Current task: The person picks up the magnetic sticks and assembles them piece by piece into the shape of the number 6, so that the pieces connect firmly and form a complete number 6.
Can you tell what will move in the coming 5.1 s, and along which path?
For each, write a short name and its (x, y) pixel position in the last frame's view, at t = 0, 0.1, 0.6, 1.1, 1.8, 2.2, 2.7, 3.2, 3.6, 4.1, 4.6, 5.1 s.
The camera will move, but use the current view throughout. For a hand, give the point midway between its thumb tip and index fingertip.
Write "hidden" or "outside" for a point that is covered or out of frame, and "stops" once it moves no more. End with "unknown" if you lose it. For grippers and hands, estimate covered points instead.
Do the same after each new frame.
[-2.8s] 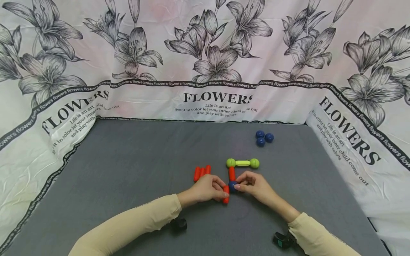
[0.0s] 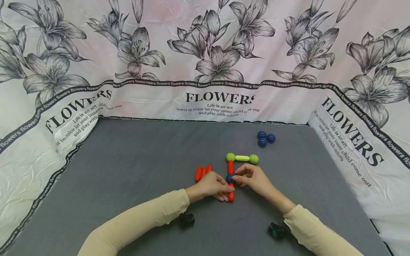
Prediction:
blue magnetic ball: (263, 142) (263, 142) (263, 142) (262, 143) (262, 142) (261, 142) (264, 140) (254, 154) (245, 179) (233, 206) (232, 210) (232, 206)
right hand: (237, 175) (239, 171) (259, 147) (267, 140) (266, 141) (266, 141) (267, 140) (258, 154) (248, 178) (237, 204) stops

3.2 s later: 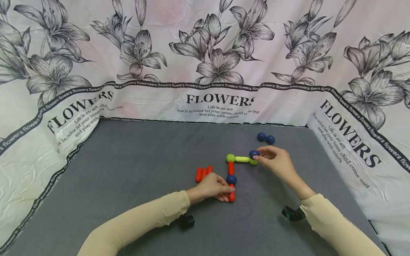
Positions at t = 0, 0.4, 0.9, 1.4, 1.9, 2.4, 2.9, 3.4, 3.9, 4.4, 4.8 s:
blue magnetic ball: (254, 155) (245, 180) (234, 206) (232, 210) (232, 206) stops
left hand: (236, 192) (236, 191) (236, 191) (236, 191) (236, 191) (237, 191) (237, 190) (235, 190) (232, 199) (234, 204) (234, 204)
right hand: (257, 155) (248, 179) (237, 205) (235, 208) (236, 206) (237, 205) (237, 205) (237, 205) (239, 183) (220, 169) (212, 171)

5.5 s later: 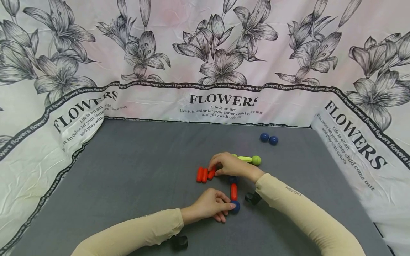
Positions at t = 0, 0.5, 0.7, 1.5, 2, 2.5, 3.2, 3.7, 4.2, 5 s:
red magnetic stick: (212, 173) (212, 172) (212, 172) (215, 168) (225, 167) (233, 170) (244, 175) (249, 178) stops
right hand: (214, 173) (214, 172) (215, 173) (217, 169) (225, 169) (233, 171) (244, 176) (248, 179) stops

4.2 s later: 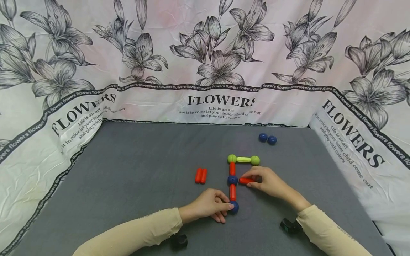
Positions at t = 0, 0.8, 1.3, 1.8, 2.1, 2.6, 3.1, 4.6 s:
left hand: (235, 204) (233, 183) (235, 179) (235, 180) (235, 180) (235, 180) (236, 180) (237, 201)
right hand: (246, 181) (246, 182) (245, 181) (245, 180) (245, 180) (246, 181) (246, 181) (220, 167)

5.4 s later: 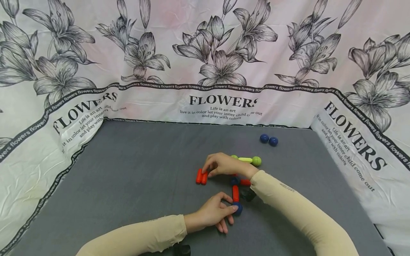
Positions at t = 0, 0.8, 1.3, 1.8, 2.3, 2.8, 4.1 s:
red magnetic stick: (205, 177) (206, 177) (207, 178) (208, 178) (212, 176) (225, 177) (253, 204)
right hand: (208, 174) (209, 177) (209, 179) (210, 179) (213, 177) (225, 178) (251, 203)

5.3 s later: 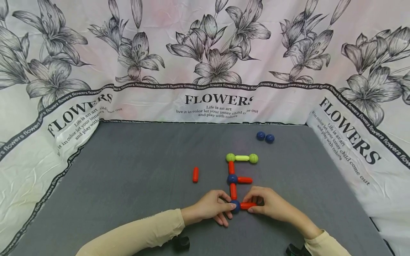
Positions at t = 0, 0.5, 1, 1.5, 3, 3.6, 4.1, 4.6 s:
left hand: (238, 203) (238, 203) (238, 203) (237, 203) (237, 203) (238, 182) (248, 178) (248, 180)
right hand: (247, 205) (248, 205) (253, 197) (266, 161) (272, 136) stops

